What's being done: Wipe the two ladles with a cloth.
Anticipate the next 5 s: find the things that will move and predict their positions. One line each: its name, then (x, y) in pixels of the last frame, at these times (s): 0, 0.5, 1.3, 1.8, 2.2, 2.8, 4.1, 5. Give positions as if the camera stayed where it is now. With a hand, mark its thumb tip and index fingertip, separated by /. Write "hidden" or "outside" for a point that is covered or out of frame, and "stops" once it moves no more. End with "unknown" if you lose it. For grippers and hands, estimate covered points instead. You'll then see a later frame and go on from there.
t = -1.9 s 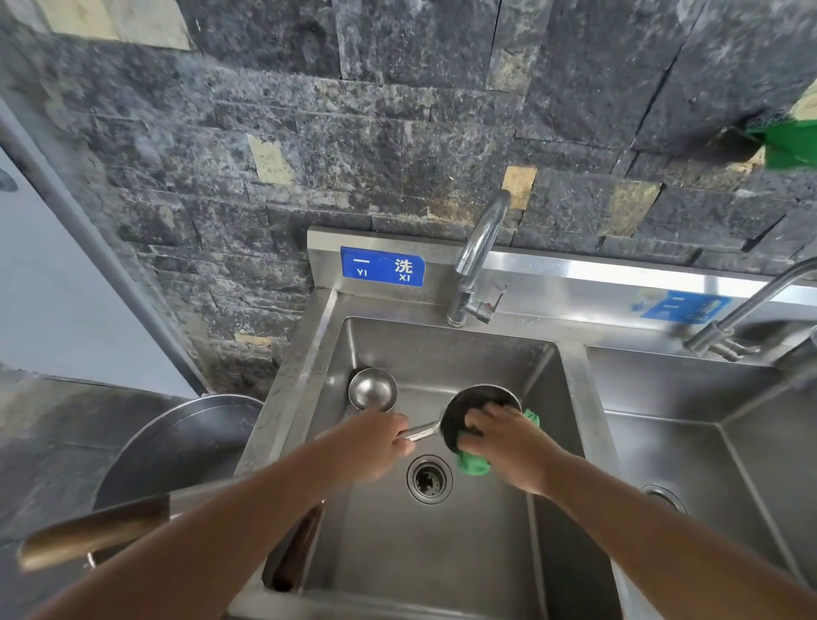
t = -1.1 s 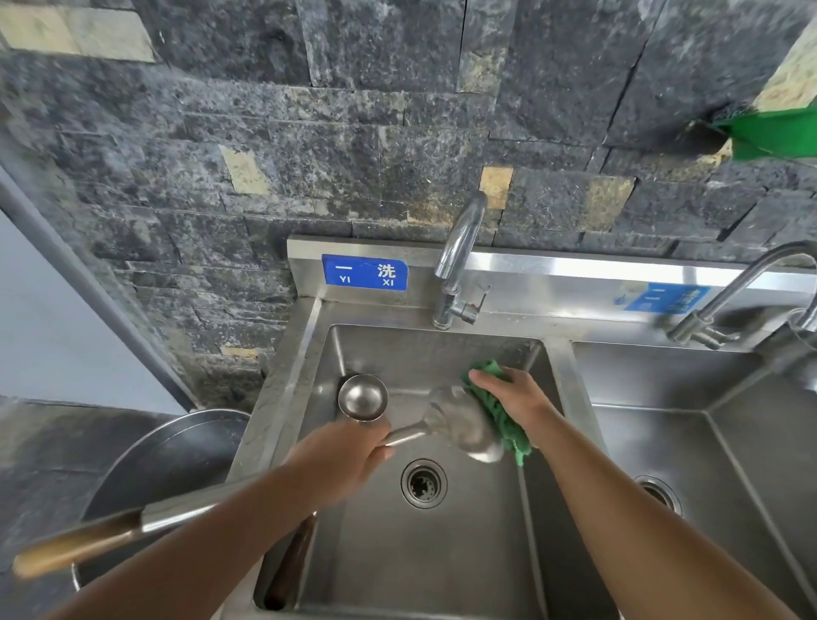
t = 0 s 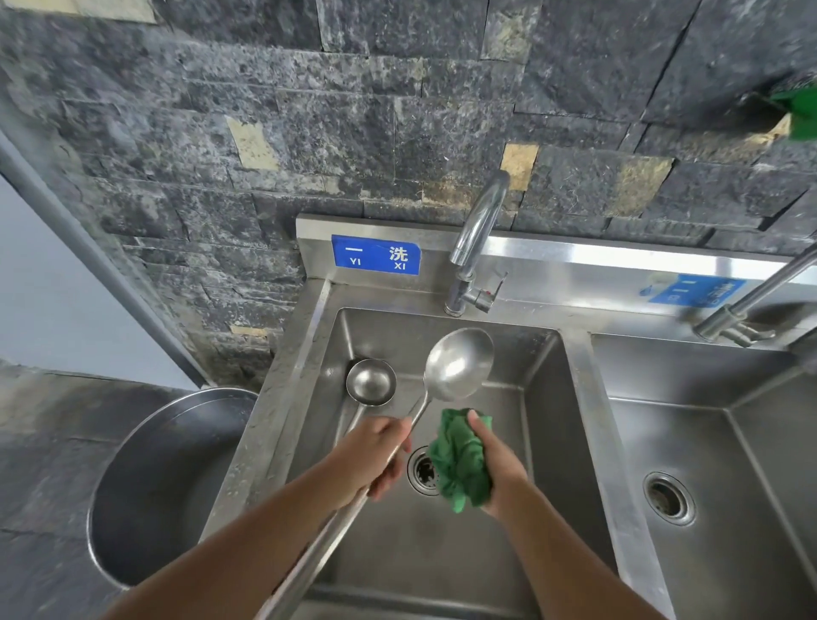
steel ladle with light wooden handle: (389, 454) (411, 469) (407, 460) (415, 460) (416, 474) (417, 467) stops
green cloth: (460, 460) (450, 425) (418, 495) (432, 489) (432, 510) (467, 477) (590, 467) (576, 467)
left hand: (407, 421)/(407, 452) (414, 464)/(416, 491) (402, 509)/(409, 504) (417, 499)/(425, 500) (419, 514)/(429, 516) (440, 454)/(438, 454) (538, 460)/(540, 456) (479, 403)/(476, 397)
right hand: (462, 415)/(448, 440) (435, 390)/(437, 401) (401, 457)/(409, 480) (415, 462)/(425, 473) (419, 483)/(429, 481) (473, 449)/(463, 457) (647, 480)/(654, 474) (561, 409)/(555, 402)

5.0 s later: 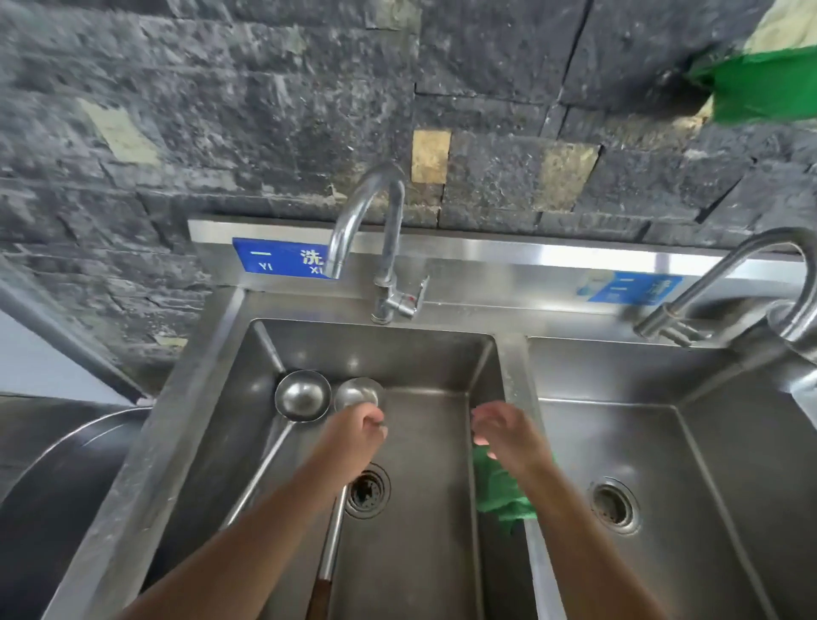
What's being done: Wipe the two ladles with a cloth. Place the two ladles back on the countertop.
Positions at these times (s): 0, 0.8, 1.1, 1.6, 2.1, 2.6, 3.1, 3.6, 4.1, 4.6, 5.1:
steel ladle with dark wooden handle: (255, 479) (255, 479) (258, 476) (195, 511) outside hidden hidden hidden hidden hidden hidden
left hand: (385, 429)/(384, 420) (265, 477)/(259, 464) (268, 477)/(272, 484) (210, 514)/(211, 506) outside unknown
right hand: (476, 431)/(470, 423) (273, 460)/(272, 460) (270, 468)/(268, 466) (221, 467)/(223, 465) outside unknown

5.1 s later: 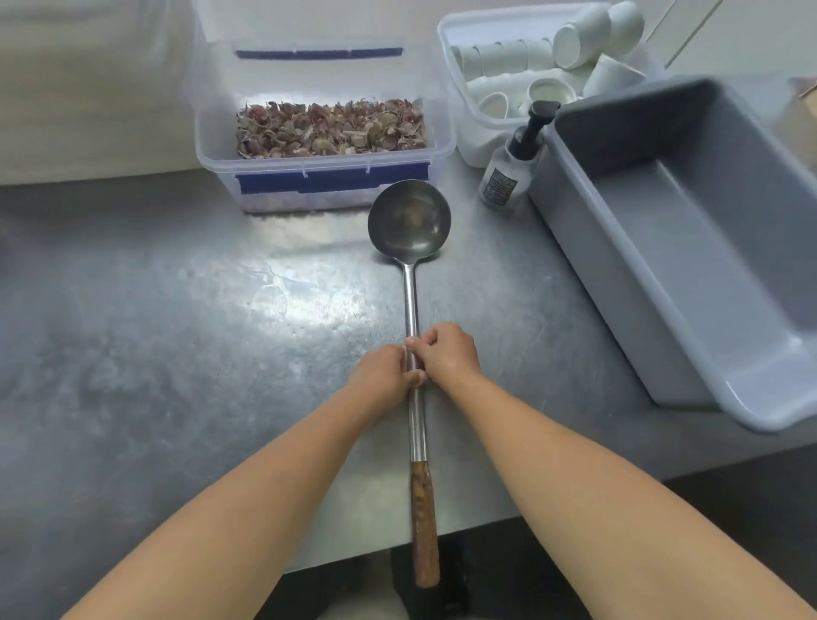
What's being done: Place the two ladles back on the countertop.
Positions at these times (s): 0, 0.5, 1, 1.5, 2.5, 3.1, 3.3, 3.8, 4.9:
steel ladle with dark wooden handle: (415, 381) (407, 358) stops
left hand: (423, 374)/(403, 375) (650, 484)/(628, 457) outside unknown
right hand: (410, 338)/(425, 353) (682, 525)/(687, 533) outside unknown

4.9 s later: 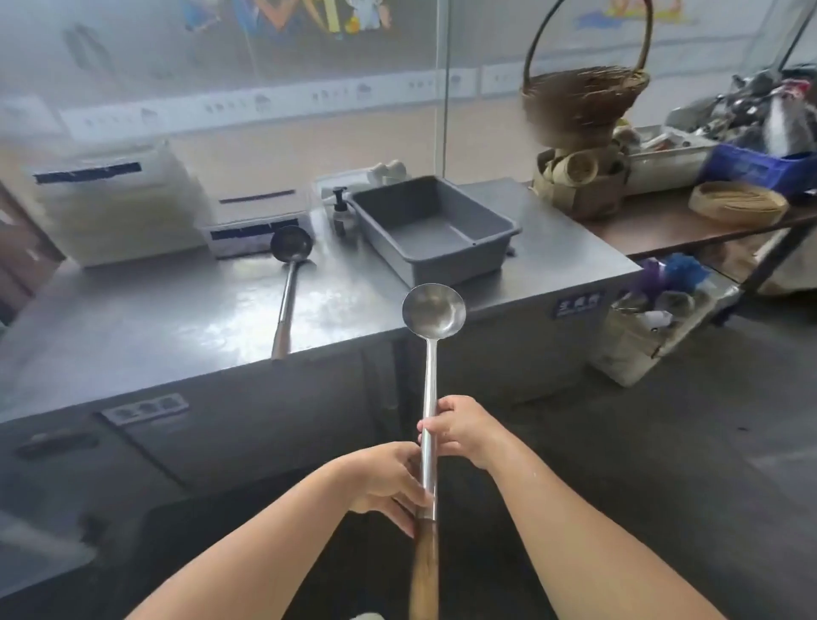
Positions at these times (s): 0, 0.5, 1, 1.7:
steel ladle with light wooden handle: (430, 428) (345, 330) (333, 297) (335, 280)
left hand: (429, 504)/(438, 467) (349, 361)/(354, 348) (333, 317)/(340, 310) (342, 300)/(338, 294)
right hand: (421, 424)/(423, 417) (342, 333)/(345, 329) (333, 302)/(334, 302) (332, 283)/(338, 285)

